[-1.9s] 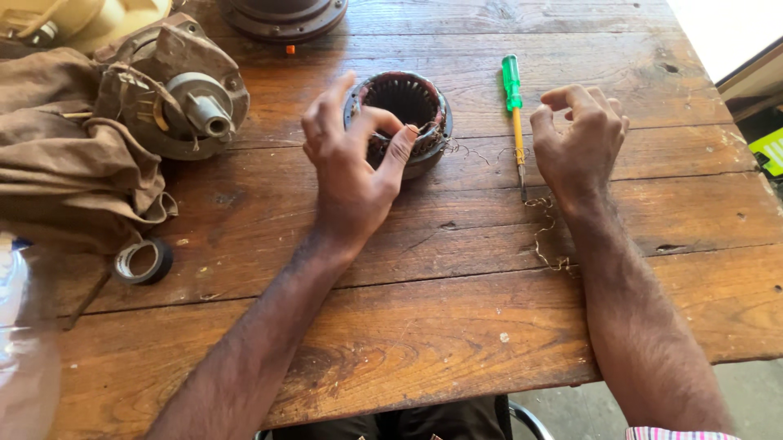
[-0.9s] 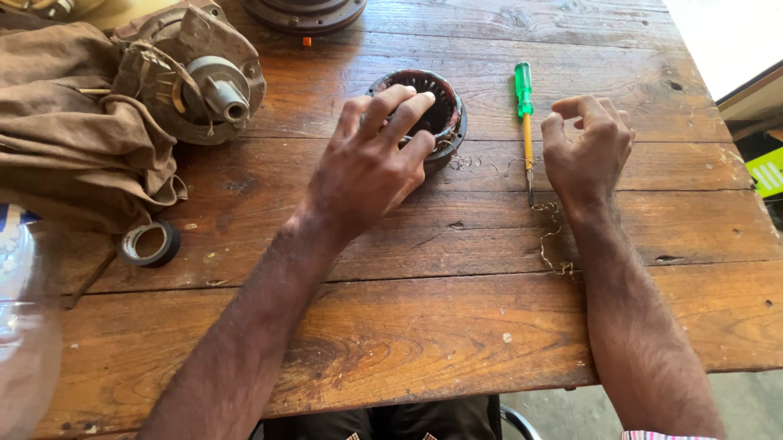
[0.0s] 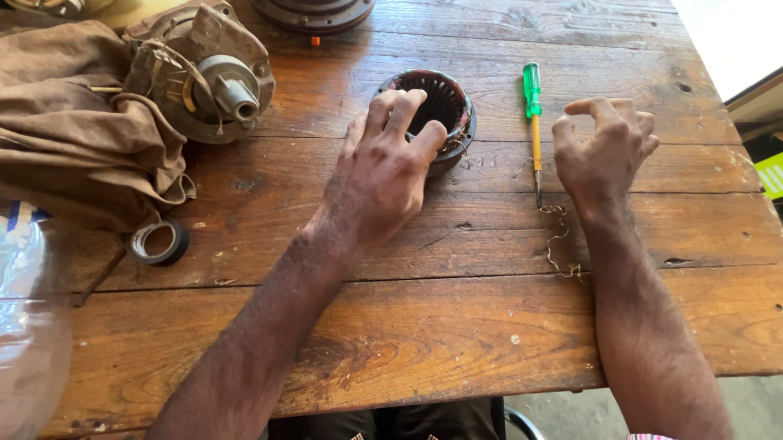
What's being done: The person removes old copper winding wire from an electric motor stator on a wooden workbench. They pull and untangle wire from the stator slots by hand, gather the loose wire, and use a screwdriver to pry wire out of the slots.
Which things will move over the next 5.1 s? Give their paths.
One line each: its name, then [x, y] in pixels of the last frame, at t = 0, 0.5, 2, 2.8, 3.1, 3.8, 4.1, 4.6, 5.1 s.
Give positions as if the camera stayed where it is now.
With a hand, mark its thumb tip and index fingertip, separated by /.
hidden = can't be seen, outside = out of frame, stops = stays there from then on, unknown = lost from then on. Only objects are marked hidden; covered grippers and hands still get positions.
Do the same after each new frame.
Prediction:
green-handled screwdriver with yellow shaft: [535, 126] [535, 126] [682, 66] [576, 120] [572, 111] [569, 121] [569, 122] [565, 110] [551, 114]
left hand: [421, 150]/[444, 125] [412, 140]/[448, 121] [449, 153]/[465, 92] [470, 146]/[458, 93] [471, 150]/[461, 85] [469, 153]/[457, 86] stops
right hand: [557, 100]/[563, 90] [596, 88]/[601, 99] [711, 71]/[691, 39] [548, 114]/[578, 93] [542, 100]/[549, 94] [543, 127]/[524, 126] [539, 124]/[521, 125] [543, 107]/[517, 119] [533, 102]/[507, 118]

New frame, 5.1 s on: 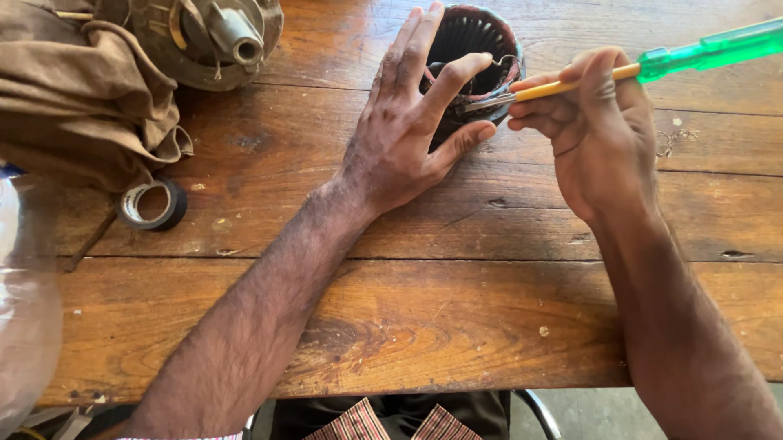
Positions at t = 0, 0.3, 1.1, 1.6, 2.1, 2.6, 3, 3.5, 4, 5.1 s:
green-handled screwdriver with yellow shaft: [628, 71] [640, 77] [477, 12] [587, 17] [537, 104] [623, 54] [614, 84] [617, 52] [595, 105] [681, 63]
left hand: [519, 119]/[515, 32] [524, 115]/[521, 26] [531, 114]/[510, 19] [516, 115]/[493, 34] [502, 113]/[494, 42] [519, 120]/[477, 48] [517, 120]/[477, 46] [525, 120]/[485, 41] [508, 119]/[479, 42] [527, 118]/[483, 109]
right hand: [613, 54]/[572, 73] [616, 68]/[578, 82] outside/[471, 16] [546, 19]/[537, 40] [468, 90]/[482, 103] [572, 33]/[549, 67] [554, 68]/[540, 100] [567, 24]/[544, 60] [535, 84]/[518, 105] [629, 41]/[672, 16]

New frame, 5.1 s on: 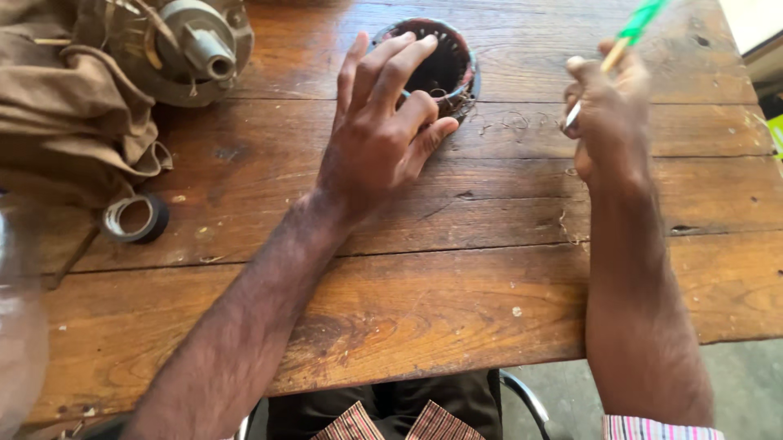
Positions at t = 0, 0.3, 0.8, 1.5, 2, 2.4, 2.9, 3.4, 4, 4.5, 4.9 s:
green-handled screwdriver with yellow shaft: [614, 56] [581, 51] [541, 35] stops
thin copper winding wire strand: [448, 100] [448, 100] [438, 114] [432, 123] [435, 119] [437, 121] [438, 115] [450, 97] [439, 108] stops
left hand: [483, 110]/[444, 104] [471, 123]/[433, 110] [451, 139]/[438, 114] [457, 134]/[435, 112] [457, 122]/[453, 95] [451, 121]/[442, 106] [457, 142]/[445, 128] [463, 89]/[453, 90] [452, 83]/[431, 96] [429, 88]/[430, 85] [437, 109]/[445, 97]
right hand: [569, 39]/[604, 17] [554, 52]/[616, 6] [438, 116]/[436, 96] [424, 140]/[431, 135] [433, 123]/[440, 120] [439, 112]/[447, 122] [455, 113]/[448, 108] [433, 120]/[438, 115] [441, 114]/[442, 111] [441, 110]/[444, 106] [453, 94]/[450, 112]

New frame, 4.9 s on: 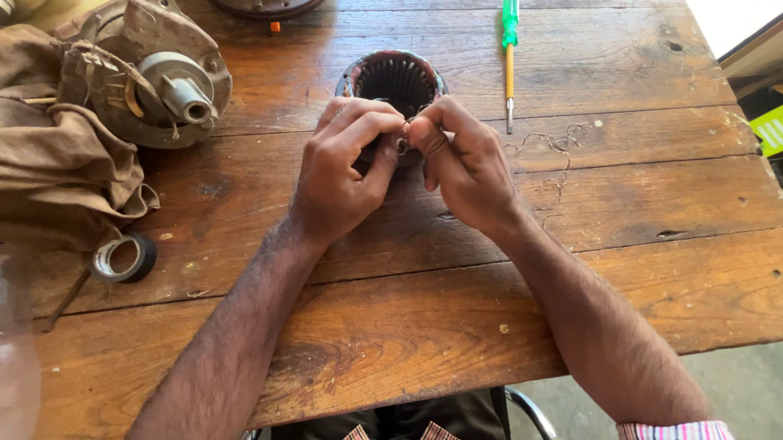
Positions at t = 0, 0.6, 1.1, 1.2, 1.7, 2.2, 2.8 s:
thin copper winding wire strand: [404, 139] [395, 147] [394, 149] [393, 149] [402, 129] [390, 125] [383, 137]
left hand: [401, 137]/[406, 126] [415, 152]/[409, 128] [421, 145]/[406, 129] [420, 144]/[405, 132] [422, 143]/[402, 146] [414, 132]/[409, 122] [381, 108]/[368, 153]
right hand: [415, 123]/[416, 138] [400, 139]/[409, 140] [402, 141]/[412, 147] [401, 142]/[410, 147] [423, 127]/[421, 129] [396, 155]/[399, 128] [396, 148]/[404, 138]

